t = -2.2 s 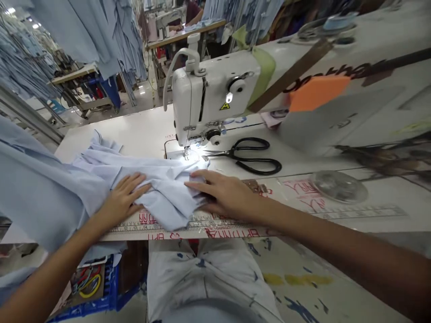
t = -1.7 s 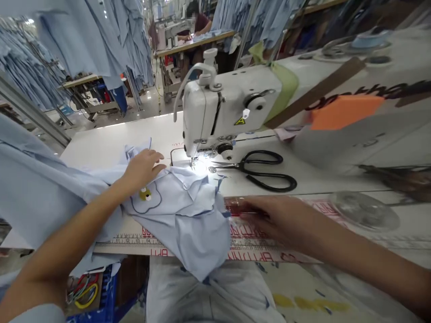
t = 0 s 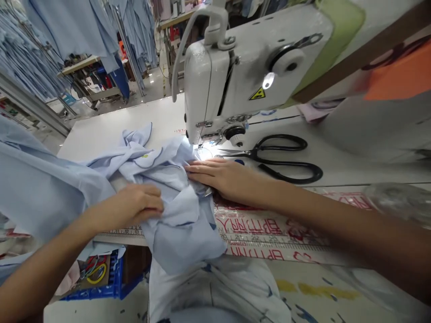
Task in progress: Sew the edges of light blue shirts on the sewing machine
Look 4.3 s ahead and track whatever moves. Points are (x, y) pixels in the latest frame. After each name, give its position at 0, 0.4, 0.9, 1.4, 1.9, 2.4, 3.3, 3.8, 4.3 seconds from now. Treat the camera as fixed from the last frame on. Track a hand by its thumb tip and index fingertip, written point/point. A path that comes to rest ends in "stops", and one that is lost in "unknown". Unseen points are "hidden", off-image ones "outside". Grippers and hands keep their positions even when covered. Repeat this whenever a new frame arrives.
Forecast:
light blue shirt: (168, 202) (170, 211) (168, 204) (166, 210) (170, 205) (170, 211) (168, 212) (173, 205) (162, 191)
small dark thread snips: (213, 195) (225, 188) (232, 181) (219, 183) (205, 186) (202, 189) (200, 187) (208, 178) hidden
left hand: (167, 209)/(161, 212) (181, 182)/(182, 171) (186, 162)/(186, 163) (195, 193)/(193, 188) (184, 176)/(186, 179) (185, 180)/(184, 181) (184, 181)/(183, 183) (186, 193)/(187, 188) (204, 233)/(208, 225)
right hand: (205, 178)/(186, 176) (209, 185)/(210, 190) (220, 178)/(219, 184) (219, 185)/(208, 178) (211, 186)/(202, 185) (205, 189)/(200, 191) (207, 188)/(201, 189) (217, 183)/(208, 180) unknown

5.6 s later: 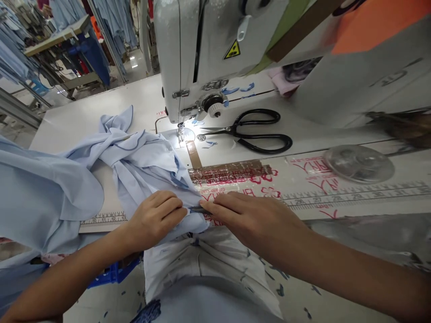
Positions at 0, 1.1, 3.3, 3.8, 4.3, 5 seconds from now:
light blue shirt: hidden hidden (104, 160) (77, 171) (121, 161) (80, 174)
small dark thread snips: (198, 210) (203, 214) hidden (191, 199) (248, 173) (258, 225)
left hand: (180, 215)/(188, 213) (176, 226)/(177, 228) outside (96, 197)/(99, 214) (167, 148)/(164, 157) (171, 201)/(158, 238)
right hand: (222, 209)/(204, 206) (223, 211)/(204, 213) (84, 123)/(86, 134) (171, 201)/(160, 199) (215, 178)/(228, 183) (203, 233)/(189, 234)

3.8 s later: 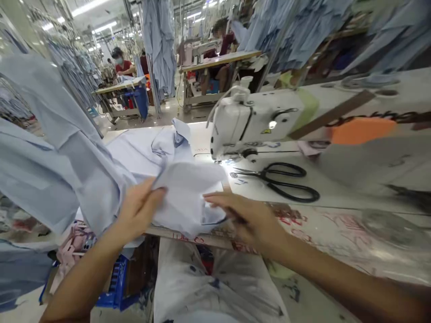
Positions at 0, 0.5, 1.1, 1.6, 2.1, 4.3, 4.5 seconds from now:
light blue shirt: (155, 175) (186, 175) (174, 176) (163, 166) (164, 203) hidden (178, 199)
small dark thread snips: (235, 215) (283, 204) (295, 218) (218, 169) (231, 243) hidden (242, 211)
left hand: (175, 193)/(167, 207) (222, 174)/(212, 180) (227, 207)/(212, 234) (199, 207)/(217, 201) (172, 180)/(182, 171) unknown
right hand: (218, 213)/(206, 211) (257, 203)/(266, 210) (260, 220)/(249, 222) (200, 175)/(205, 188) (228, 218)/(209, 219) (231, 225)/(215, 222) (238, 205)/(222, 201)

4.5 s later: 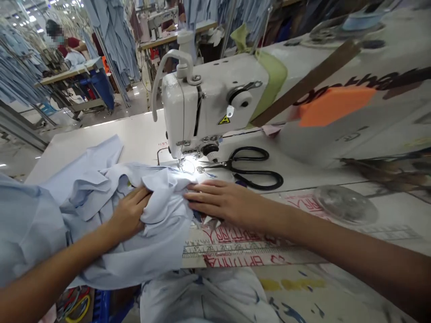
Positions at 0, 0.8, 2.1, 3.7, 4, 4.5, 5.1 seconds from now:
light blue shirt: (138, 220) (135, 220) (134, 228) (126, 216) (133, 218) (133, 225) (136, 226)
small dark thread snips: (210, 221) (208, 193) (200, 208) (215, 208) (213, 209) (204, 207) (194, 186)
left hand: (152, 210)/(163, 199) (177, 255)/(180, 246) (139, 184)/(142, 189) unknown
right hand: (205, 215)/(189, 211) (196, 195)/(201, 203) (201, 206)/(193, 205) (206, 199)/(181, 202) (203, 197)/(180, 199) (198, 196)/(180, 194) (193, 183)/(191, 181)

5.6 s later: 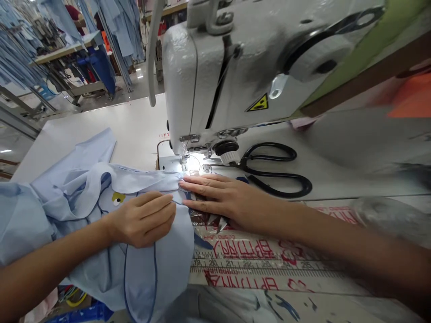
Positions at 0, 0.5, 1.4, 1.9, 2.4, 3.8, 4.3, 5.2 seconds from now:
light blue shirt: (128, 238) (127, 232) (132, 231) (133, 229) (132, 232) (132, 232) (129, 223) (131, 226)
small dark thread snips: (218, 222) (219, 225) (225, 229) (214, 196) (205, 196) hidden (215, 220) (214, 225)
left hand: (174, 216)/(175, 214) (183, 205)/(189, 200) (186, 205)/(191, 202) (179, 205)/(191, 199) (177, 203)/(189, 199) (174, 201)/(189, 199) (163, 187)/(175, 178) (179, 197)/(185, 196)
right hand: (208, 209)/(182, 202) (205, 213)/(188, 208) (207, 212)/(188, 208) (220, 193)/(207, 184) (222, 191)/(198, 185) unknown

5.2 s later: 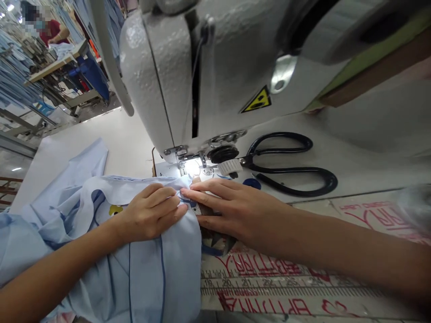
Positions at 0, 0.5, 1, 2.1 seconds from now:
small dark thread snips: (221, 240) (216, 238) (209, 239) (214, 213)
left hand: (178, 211)/(185, 208) (168, 208)/(186, 207) (174, 199)/(177, 192) (180, 198)/(189, 191)
right hand: (209, 221)/(194, 217) (221, 222)/(189, 206) (215, 219)/(195, 213) (216, 198)/(190, 187)

